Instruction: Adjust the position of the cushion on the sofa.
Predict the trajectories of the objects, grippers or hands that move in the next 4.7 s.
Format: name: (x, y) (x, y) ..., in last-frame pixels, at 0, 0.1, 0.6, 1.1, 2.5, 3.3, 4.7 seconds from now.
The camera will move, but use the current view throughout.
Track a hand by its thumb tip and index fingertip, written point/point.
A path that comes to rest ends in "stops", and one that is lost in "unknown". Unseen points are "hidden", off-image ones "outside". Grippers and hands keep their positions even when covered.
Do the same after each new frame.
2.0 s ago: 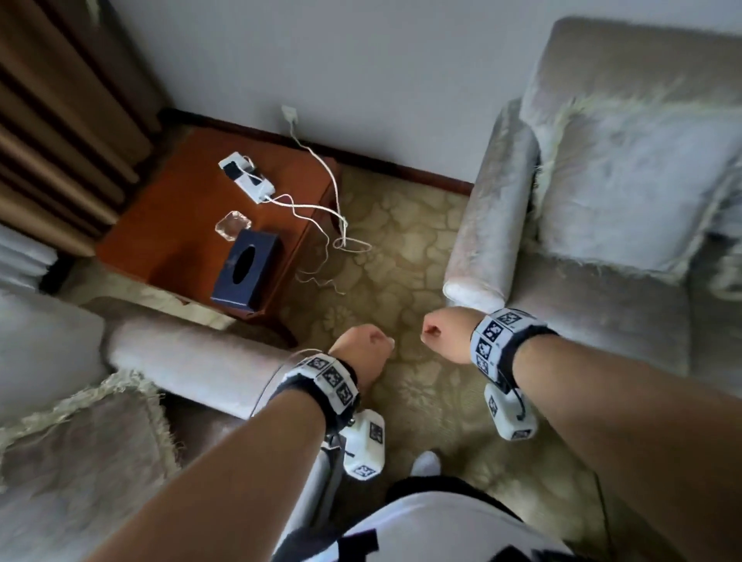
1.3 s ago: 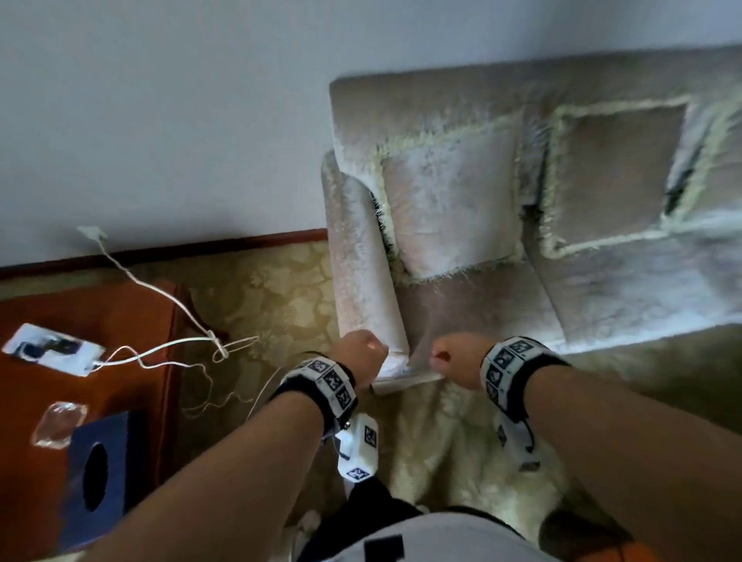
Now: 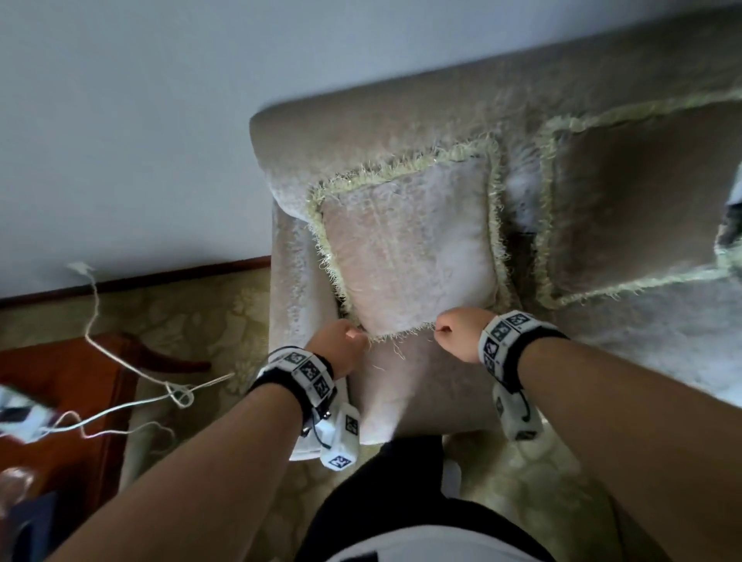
grey-beige fringed cushion: (408, 241) (408, 241) (408, 241) (395, 240) (410, 214) (410, 216) (411, 220)
left hand: (366, 335)/(364, 343) (361, 315)/(360, 322) (369, 251)/(371, 259) (340, 271)/(343, 275) (359, 171)/(354, 187) (364, 161)/(363, 170) (467, 250)/(460, 265)
right hand: (442, 331)/(455, 345) (437, 316)/(451, 328) (432, 227)/(434, 238) (377, 196)/(370, 179) (440, 167)/(462, 172) (440, 170)/(478, 168) (514, 276)/(518, 285)

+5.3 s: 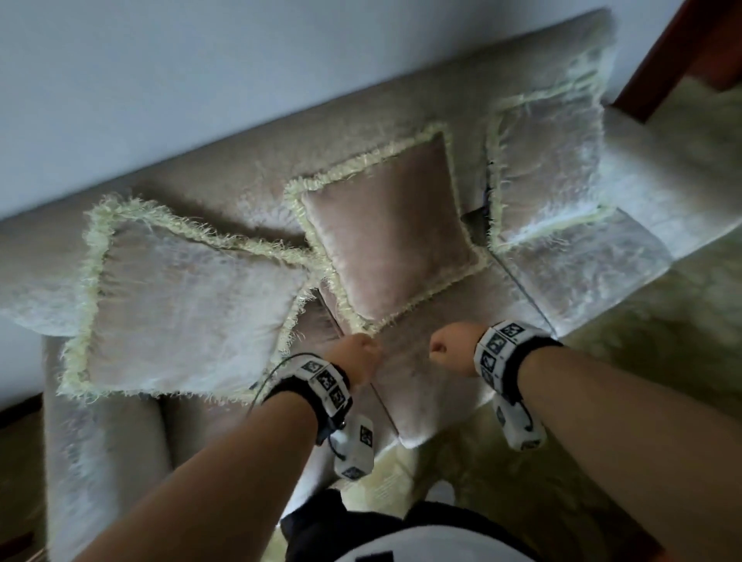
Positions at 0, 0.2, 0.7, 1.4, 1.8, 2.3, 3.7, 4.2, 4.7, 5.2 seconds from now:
pinkish-brown fringed cushion: (388, 226) (388, 226) (388, 226) (388, 226) (388, 226) (391, 221) (405, 192) (400, 213) (386, 201) (386, 201)
left hand: (376, 344)/(375, 350) (422, 343)/(418, 353) (408, 298)/(401, 310) (376, 221)/(374, 228) (381, 219)/(381, 227) (366, 236)/(370, 243) (367, 170)/(356, 171) (365, 196)/(358, 194) (370, 202)/(358, 201) (421, 212)/(418, 219)
right hand: (429, 353)/(435, 355) (482, 349)/(489, 358) (459, 296)/(477, 302) (443, 214)/(453, 225) (409, 190)/(410, 195) (367, 190)/(359, 161) (445, 136)/(450, 143) (430, 168)/(431, 173) (437, 175)/(432, 175) (458, 183)/(461, 195)

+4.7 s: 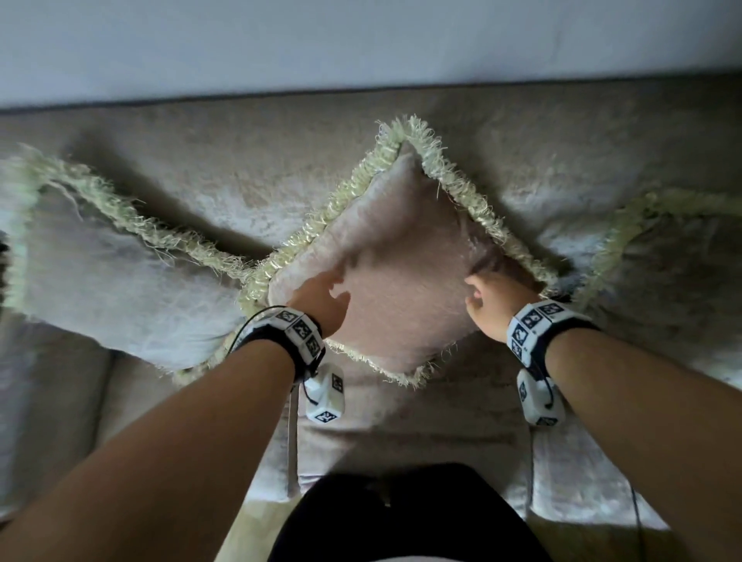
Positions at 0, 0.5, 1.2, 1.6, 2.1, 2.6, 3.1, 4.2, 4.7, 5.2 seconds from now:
mottled beige fringed cushion: (675, 284) (675, 284) (675, 284) (675, 284) (675, 284) (675, 284) (674, 294) outside outside (720, 292)
left hand: (347, 290)/(339, 274) (378, 371)/(377, 367) (514, 543)/(511, 529) outside outside outside (687, 349)/(691, 356) outside/(716, 307) outside outside
right hand: (468, 295)/(469, 280) (473, 343)/(472, 357) outside outside outside outside outside outside outside outside

